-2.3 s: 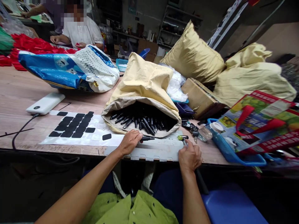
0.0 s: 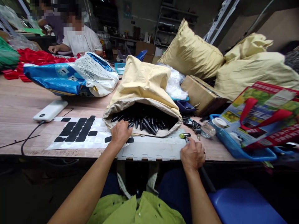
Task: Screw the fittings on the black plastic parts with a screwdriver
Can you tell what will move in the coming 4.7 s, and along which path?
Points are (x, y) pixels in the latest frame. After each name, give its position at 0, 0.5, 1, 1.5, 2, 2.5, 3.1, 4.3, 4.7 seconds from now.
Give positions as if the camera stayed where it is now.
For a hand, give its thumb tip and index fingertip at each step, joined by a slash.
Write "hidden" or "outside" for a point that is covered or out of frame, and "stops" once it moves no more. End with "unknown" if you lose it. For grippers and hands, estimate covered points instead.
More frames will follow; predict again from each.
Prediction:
small hammer with yellow-green head: (188, 142) (192, 142) (152, 145) (160, 143) (190, 142) (189, 140) stops
black plastic part: (129, 126) (143, 140) (141, 139) (143, 140) (143, 139) (144, 139) (151, 165) hidden hidden
black plastic part: hidden hidden hidden hidden hidden hidden hidden (143, 122) (144, 142)
left hand: (132, 128)/(130, 127) (145, 142)/(145, 138) (145, 142)/(145, 140) (144, 142)/(145, 139) (144, 140)/(145, 138) (144, 136)/(144, 140) (149, 164)/(149, 165) (143, 125)/(141, 125) (144, 145)/(144, 142)
right hand: (190, 143)/(189, 138) (190, 143)/(189, 135) (155, 145)/(150, 137) (163, 144)/(158, 136) (191, 143)/(189, 137) (190, 140)/(190, 135) stops

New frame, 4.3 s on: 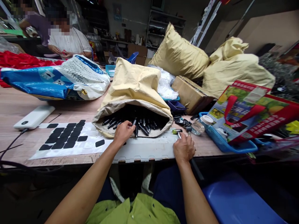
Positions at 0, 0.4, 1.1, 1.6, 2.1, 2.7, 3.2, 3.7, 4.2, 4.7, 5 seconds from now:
small hammer with yellow-green head: (180, 138) (179, 138) (144, 145) (149, 142) (163, 141) (162, 143) (162, 143) (153, 141) (149, 142) (159, 144) (162, 146)
black plastic part: (134, 123) (136, 144) (135, 142) (137, 141) (137, 142) (137, 140) (138, 141) stops
left hand: (134, 126)/(133, 127) (136, 146)/(136, 143) (139, 144)/(139, 140) (138, 144)/(139, 141) (138, 143)/(139, 141) (136, 138)/(137, 142) (137, 139)/(137, 143) (138, 143)/(137, 143) (137, 143)/(137, 143) (137, 141)/(138, 143) (136, 139)/(138, 142)
right hand: (181, 138)/(180, 133) (180, 138)/(180, 133) (148, 146)/(143, 138) (151, 145)/(146, 137) (165, 141)/(161, 135) (163, 143)/(160, 137) (163, 143)/(160, 137) (158, 140)/(153, 133) (152, 144)/(145, 136) (162, 144)/(157, 137) (161, 144)/(157, 138)

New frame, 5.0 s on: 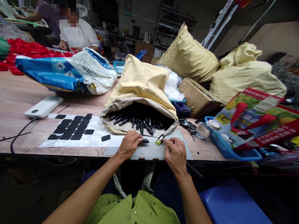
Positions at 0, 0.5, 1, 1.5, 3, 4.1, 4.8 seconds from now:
small hammer with yellow-green head: (168, 146) (177, 155) (177, 155) (177, 155) (177, 155) (160, 146) (161, 147)
left hand: (142, 137)/(143, 140) (143, 140)/(145, 142) (142, 143)/(145, 143) (141, 142)/(145, 142) (141, 143)/(145, 143) stops
right hand: (167, 144)/(162, 138) (145, 147)/(146, 141) (144, 146)/(147, 146) (144, 148)/(148, 145) (147, 146)/(145, 146) (162, 146)/(158, 142) (163, 147)/(158, 138)

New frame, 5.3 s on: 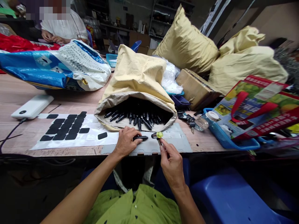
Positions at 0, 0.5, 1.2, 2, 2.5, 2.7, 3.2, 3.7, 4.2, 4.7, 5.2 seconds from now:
small hammer with yellow-green head: (162, 146) (161, 146) (161, 146) (160, 147) (156, 143) (156, 140) (157, 141) (182, 140) (182, 143) (184, 146) (184, 146)
left hand: (141, 139)/(141, 137) (139, 132)/(138, 139) (138, 131)/(136, 139) (141, 141)/(140, 138) (140, 140)/(140, 138) (140, 141)/(140, 138) (140, 141)/(140, 138) (141, 138)/(142, 137) (142, 137)/(143, 135) (143, 140)/(144, 136) (142, 140)/(144, 136)
right hand: (163, 147)/(159, 138) (162, 147)/(159, 138) (161, 147)/(160, 139) (159, 148)/(158, 140) (157, 145)/(155, 137) (156, 141)/(154, 132) (156, 145)/(153, 134) (183, 141)/(180, 131) (167, 138)/(163, 130) (146, 141)/(145, 136) (146, 140)/(145, 135)

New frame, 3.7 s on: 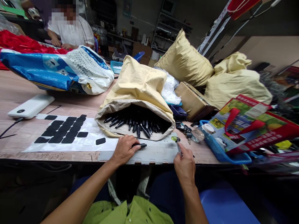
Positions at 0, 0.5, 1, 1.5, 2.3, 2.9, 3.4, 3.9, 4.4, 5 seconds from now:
small hammer with yellow-green head: (179, 150) (180, 153) (181, 157) (181, 157) (181, 157) (181, 157) (181, 157) (181, 157) (180, 153) (159, 154)
black plastic part: (139, 145) (141, 144) (141, 146) (142, 145) (135, 182) hidden hidden hidden hidden hidden
black plastic part: hidden hidden (139, 131) (139, 131) (139, 131) (139, 130) (142, 144) stops
left hand: (140, 145)/(140, 145) (141, 144)/(142, 143) (141, 148)/(143, 144) (141, 148)/(142, 144) (133, 187)/(137, 180) (141, 133)/(137, 132) (142, 147)/(141, 143) stops
right hand: (180, 151)/(178, 141) (165, 147)/(162, 139) (145, 149)/(144, 144) (145, 148)/(144, 143) (151, 143)/(147, 144) (151, 143)/(148, 145) (158, 144)/(157, 141) (163, 148)/(161, 142) (179, 152)/(181, 149) (158, 159)/(156, 147)

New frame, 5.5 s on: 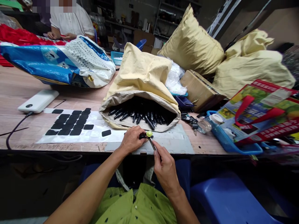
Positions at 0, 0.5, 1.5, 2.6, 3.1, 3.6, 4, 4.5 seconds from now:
small hammer with yellow-green head: (154, 147) (183, 140) (185, 144) (185, 144) (184, 143) (172, 143) (160, 143) (168, 138)
black plastic part: (144, 136) (143, 129) hidden hidden hidden hidden hidden hidden
black plastic part: (149, 123) (149, 123) (149, 123) (149, 127) (147, 133) stops
left hand: (147, 138)/(146, 135) (142, 126)/(143, 135) (148, 136)/(146, 140) (148, 131)/(150, 122) (148, 135)/(148, 132) (148, 137)/(148, 133) (148, 136)/(148, 133) (149, 132)/(148, 133)
right hand: (158, 150)/(154, 139) (183, 144)/(183, 136) (149, 130)/(154, 139) (153, 130)/(152, 126) (178, 139)/(183, 136) unknown

